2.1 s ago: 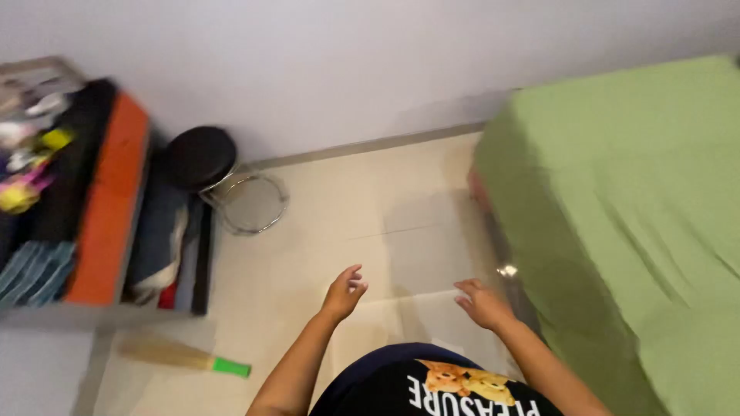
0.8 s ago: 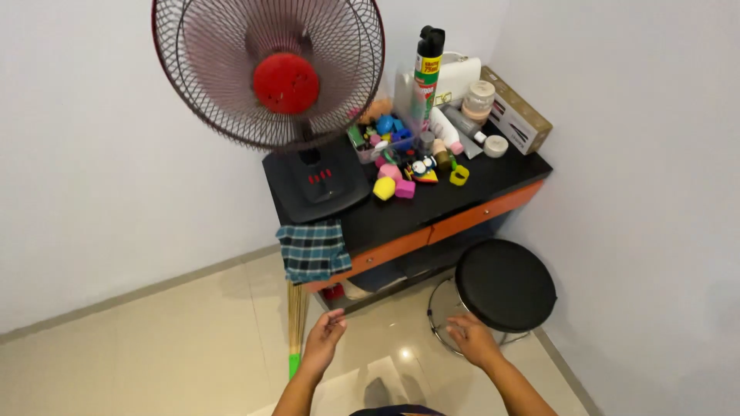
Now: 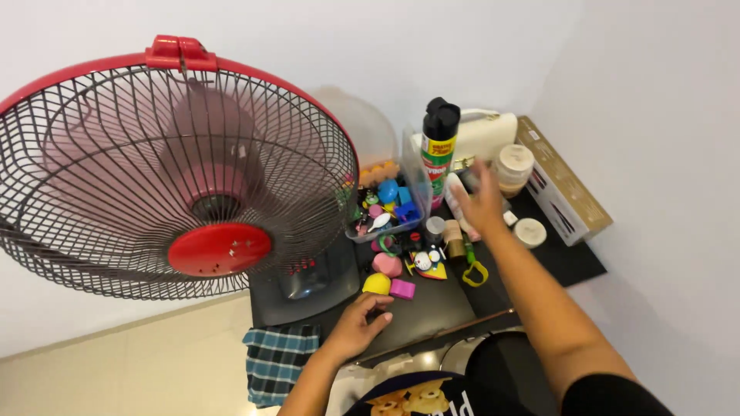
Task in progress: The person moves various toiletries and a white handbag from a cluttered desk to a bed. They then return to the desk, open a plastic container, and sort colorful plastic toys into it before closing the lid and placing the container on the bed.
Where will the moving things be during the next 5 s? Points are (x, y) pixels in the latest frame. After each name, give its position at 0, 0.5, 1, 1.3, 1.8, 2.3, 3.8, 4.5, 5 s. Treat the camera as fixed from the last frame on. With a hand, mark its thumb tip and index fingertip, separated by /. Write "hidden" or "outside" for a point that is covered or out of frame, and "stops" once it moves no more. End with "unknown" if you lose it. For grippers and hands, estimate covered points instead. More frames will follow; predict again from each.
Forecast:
green Baygon spray can: (437, 156) (448, 139) (441, 257) (390, 277) (376, 301) (381, 304) (379, 307) (336, 394) outside
small silver can: (435, 229) (435, 229) (435, 229) (435, 229) (463, 206) hidden (511, 259) (474, 296) outside
gold bottle with beige cap: (454, 238) (454, 238) (454, 238) (454, 238) (454, 238) (454, 238) (491, 219) (487, 244) outside
gray bottle with white cap: (476, 188) (476, 188) (476, 188) (476, 188) (476, 188) (476, 188) (476, 192) (455, 173) outside
left hand: (389, 316)/(390, 300) (401, 305)/(403, 290) (450, 299)/(420, 223) (410, 305)/(386, 257) (392, 328)/(364, 280) (399, 332)/(374, 286) (395, 333)/(365, 288) outside/(307, 403) outside
right hand: (453, 187)/(477, 159) (443, 120)/(478, 84) (470, 222)/(513, 161) (461, 223)/(451, 206) (476, 201)/(475, 185) (442, 252)/(454, 246) (487, 230)/(485, 227) (481, 260)/(470, 238) outside

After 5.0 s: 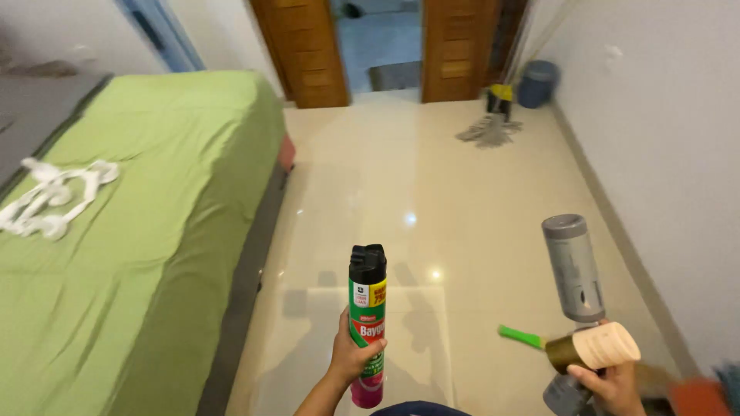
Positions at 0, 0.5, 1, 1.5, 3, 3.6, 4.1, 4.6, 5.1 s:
green Baygon spray can: (368, 327) (155, 405) outside outside hidden hidden hidden hidden hidden
small silver can: (567, 395) (353, 269) (204, 297) (68, 346) hidden hidden hidden hidden hidden
gold bottle with beige cap: (592, 349) (325, 237) (138, 278) outside hidden hidden hidden hidden hidden
gray bottle with white cap: (573, 269) (265, 213) (58, 280) outside hidden hidden hidden hidden hidden
left hand: (384, 344)/(360, 305) (144, 398)/(129, 404) outside outside (414, 398)/(428, 354) outside outside outside outside
right hand: (575, 370)/(593, 330) (340, 256)/(333, 235) (172, 293)/(173, 290) (28, 352)/(39, 340) outside outside outside outside outside

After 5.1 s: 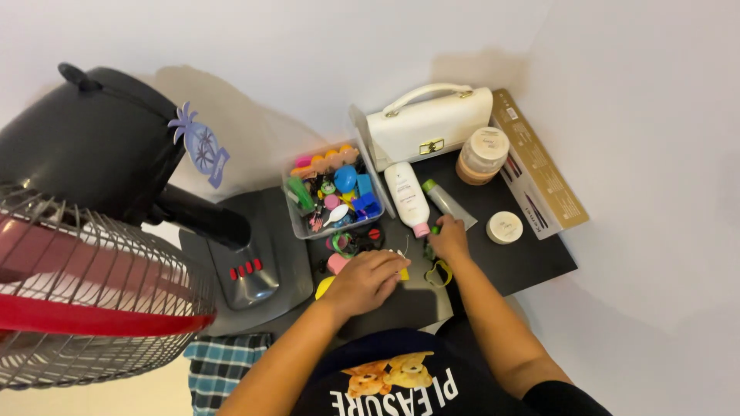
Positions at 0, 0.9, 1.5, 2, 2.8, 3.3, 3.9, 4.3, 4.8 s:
small green bottle: (431, 243) (453, 220) (475, 197) hidden hidden hidden outside outside outside
white lotion bottle with pink cap: (407, 198) (409, 196) (409, 210) (386, 230) (352, 246) (281, 353) outside outside outside
gray tube with green cap: (449, 205) (449, 205) (449, 205) (433, 212) hidden hidden outside outside outside
small white jar: (504, 228) (504, 228) (504, 228) (504, 228) (497, 225) (367, 295) outside outside outside
left hand: (396, 279)/(407, 263) (379, 259)/(385, 242) (397, 236)/(397, 204) (389, 247)/(395, 230) (355, 261)/(364, 227) (297, 353)/(305, 319) outside outside outside
right hand: (430, 234)/(440, 222) (422, 227)/(440, 215) (446, 211)/(451, 197) (432, 228)/(445, 206) (480, 233)/(505, 212) (384, 259)/(351, 258) outside outside outside

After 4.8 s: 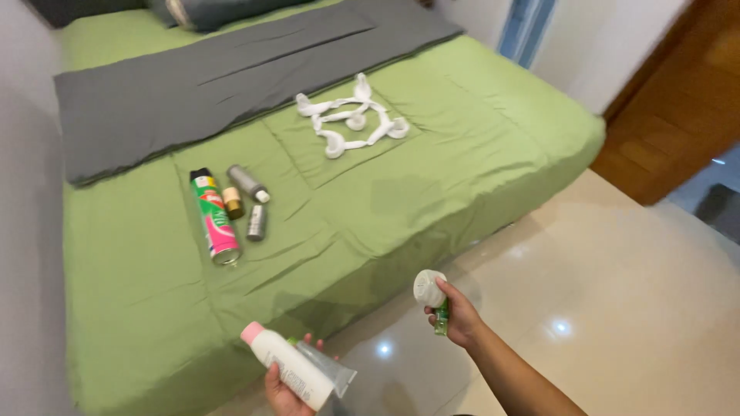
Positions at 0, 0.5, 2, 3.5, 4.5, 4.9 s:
small green bottle: (442, 318) (347, 256) (261, 189) stops
white lotion bottle with pink cap: (288, 366) (216, 286) (164, 211) stops
gray tube with green cap: (326, 366) (246, 287) (190, 236) stops
small white jar: (430, 288) (338, 237) (250, 161) stops
left hand: (272, 366)/(293, 340) (200, 285)/(218, 270) (204, 189)/(186, 179) outside unknown
right hand: (441, 278)/(430, 282) (354, 233)/(348, 240) (316, 235)/(328, 232) outside unknown

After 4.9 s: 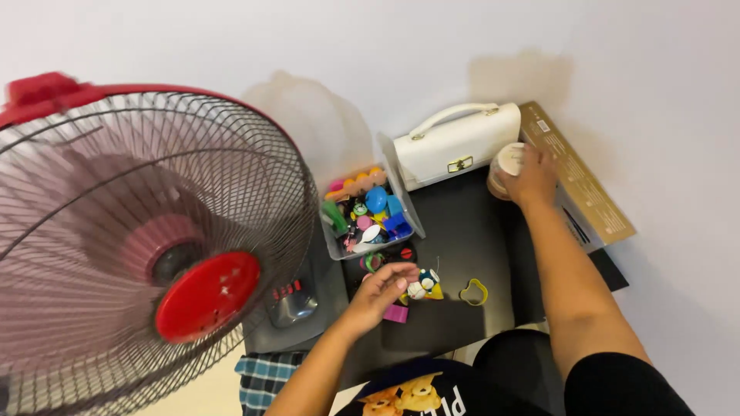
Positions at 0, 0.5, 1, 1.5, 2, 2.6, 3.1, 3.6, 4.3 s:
large clear jar with white lid: (512, 162) (440, 260) (404, 277) (329, 351) outside outside outside hidden hidden
round orange tub: (501, 185) (501, 185) (500, 185) (502, 232) outside outside outside outside hidden
left hand: (404, 282)/(414, 269) (430, 264)/(422, 239) (391, 285)/(392, 250) (303, 355)/(315, 324) outside outside outside unknown
right hand: (497, 174)/(528, 146) (446, 277)/(448, 230) (479, 198)/(507, 168) (544, 224)/(482, 192) outside outside outside unknown

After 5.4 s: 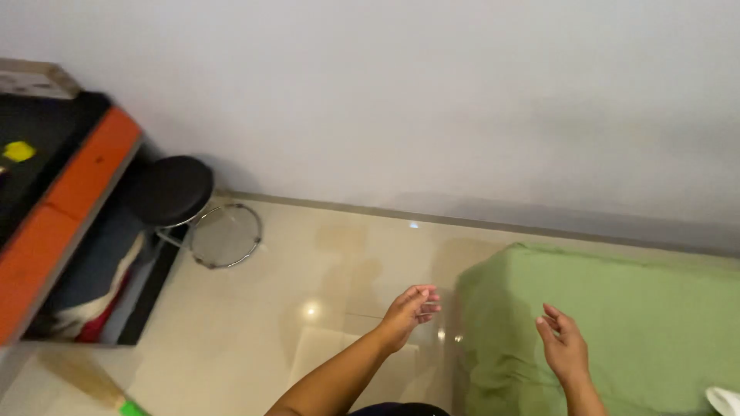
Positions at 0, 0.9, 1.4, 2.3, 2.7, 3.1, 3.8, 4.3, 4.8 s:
white handbag: outside outside outside outside outside outside (140, 89) (329, 197) (470, 225)
Kemei hair straightener box: (35, 79) (35, 79) (35, 79) (32, 55) (41, 64) (78, 78) (211, 170) (361, 328) (487, 403)
left hand: (424, 293)/(433, 290) (64, 281)/(77, 270) (19, 260)/(24, 256) outside outside outside (103, 74)/(106, 74) (325, 164)/(329, 164) (479, 209)/(500, 215)
right hand: (540, 320)/(547, 306) (254, 201)/(258, 199) (138, 188)/(139, 182) (79, 85)/(82, 64) (85, 91)/(99, 75) (124, 113)/(141, 97) (217, 221)/(245, 215) (328, 362)/(346, 368) (435, 414)/(444, 414)

